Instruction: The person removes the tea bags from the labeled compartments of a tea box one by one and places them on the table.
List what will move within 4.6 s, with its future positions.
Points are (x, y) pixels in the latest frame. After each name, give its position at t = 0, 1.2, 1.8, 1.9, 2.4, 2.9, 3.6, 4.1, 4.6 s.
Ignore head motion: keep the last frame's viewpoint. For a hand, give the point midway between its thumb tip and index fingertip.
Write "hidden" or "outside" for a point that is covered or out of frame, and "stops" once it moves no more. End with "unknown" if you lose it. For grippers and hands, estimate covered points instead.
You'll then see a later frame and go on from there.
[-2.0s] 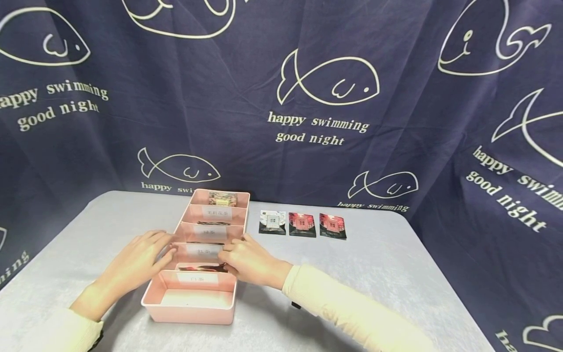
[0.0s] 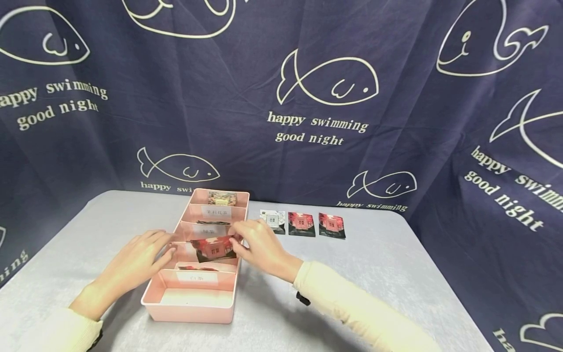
red tea bag: (214, 249) (275, 227) (311, 229) (317, 229) (346, 225) (364, 226) (367, 229) (365, 226) (360, 229)
right hand: (235, 238) (297, 219) (332, 222) (338, 222) (367, 220) (387, 222) (391, 225) (387, 218) (381, 220)

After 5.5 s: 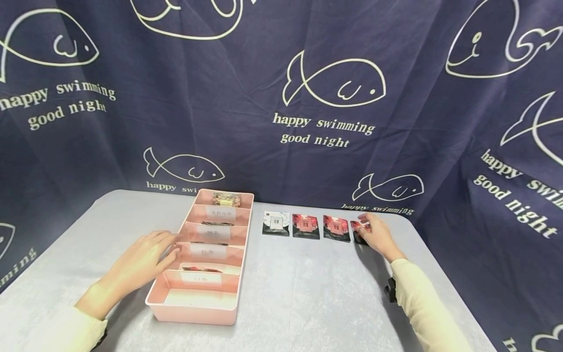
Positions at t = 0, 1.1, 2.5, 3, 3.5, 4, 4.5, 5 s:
red tea bag: (201, 270) (201, 270) (201, 270) (202, 269) (203, 267) (207, 264) (213, 257) (222, 238)
right hand: (365, 223) (293, 238) (228, 269) (222, 274) (225, 271) (228, 262) (233, 248) (245, 229)

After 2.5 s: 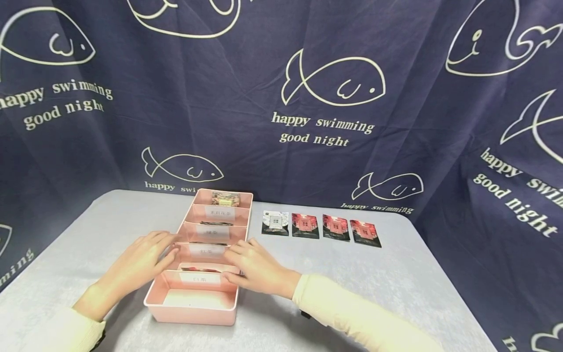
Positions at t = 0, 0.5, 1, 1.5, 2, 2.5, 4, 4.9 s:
red tea bag: (201, 270) (201, 270) (202, 267) (206, 265) (212, 257) (222, 239) (273, 247) (272, 247)
right hand: (227, 269) (221, 275) (224, 271) (227, 262) (232, 248) (244, 230) (290, 239) (289, 237)

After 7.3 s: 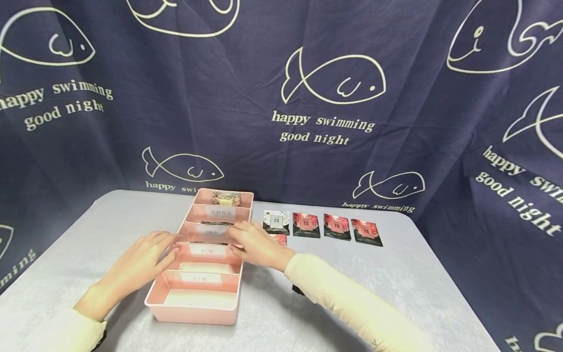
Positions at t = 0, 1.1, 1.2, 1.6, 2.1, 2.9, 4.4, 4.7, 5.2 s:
green tea bag: hidden (209, 242) (209, 242) (210, 241) (213, 236) (225, 218) (302, 240) (306, 244) (307, 246)
right hand: (233, 243) (229, 247) (229, 246) (230, 242) (234, 235) (247, 210) (324, 232) (328, 235) (328, 236)

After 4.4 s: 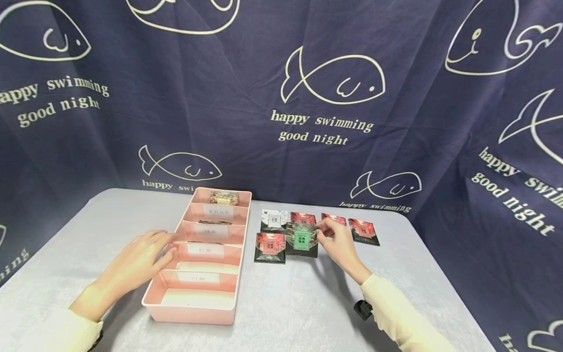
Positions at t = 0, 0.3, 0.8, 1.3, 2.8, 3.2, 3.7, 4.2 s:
green tea bag: (301, 240) (305, 244) (306, 245) (305, 248) hidden (307, 250) stops
right hand: (323, 231) (326, 235) (327, 236) (328, 237) (275, 234) (254, 238) (237, 239) (227, 245)

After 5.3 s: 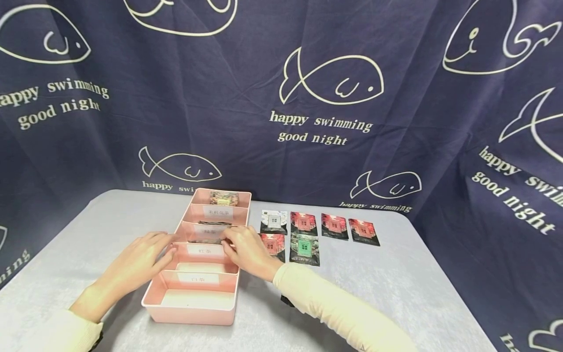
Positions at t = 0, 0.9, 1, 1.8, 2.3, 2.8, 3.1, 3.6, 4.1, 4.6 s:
green tea bag: (208, 242) (217, 233) (219, 231) (243, 217) (279, 226) (314, 236) (327, 241) (340, 250) stops
right hand: (226, 242) (239, 223) (240, 220) (266, 208) (302, 217) (336, 228) (350, 233) (364, 240) (362, 240) (356, 239)

